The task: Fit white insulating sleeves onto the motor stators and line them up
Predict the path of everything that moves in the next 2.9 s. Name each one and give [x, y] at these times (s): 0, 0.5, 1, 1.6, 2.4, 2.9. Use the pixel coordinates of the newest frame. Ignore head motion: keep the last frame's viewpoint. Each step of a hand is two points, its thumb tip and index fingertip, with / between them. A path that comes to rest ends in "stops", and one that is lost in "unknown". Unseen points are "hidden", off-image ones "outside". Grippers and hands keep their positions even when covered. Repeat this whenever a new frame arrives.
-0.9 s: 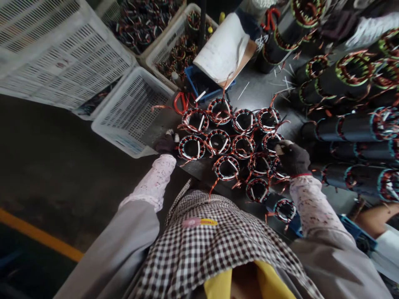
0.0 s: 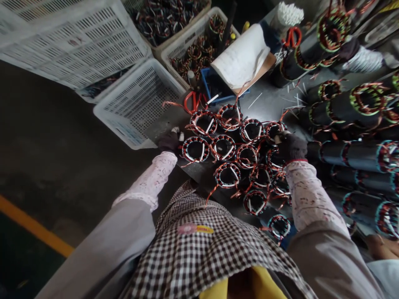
right hand: [276, 138]/[280, 135] [276, 132]/[278, 134] [252, 133]/[256, 134] [249, 162]/[251, 159] [236, 180]/[238, 174] [227, 181]/[227, 183]

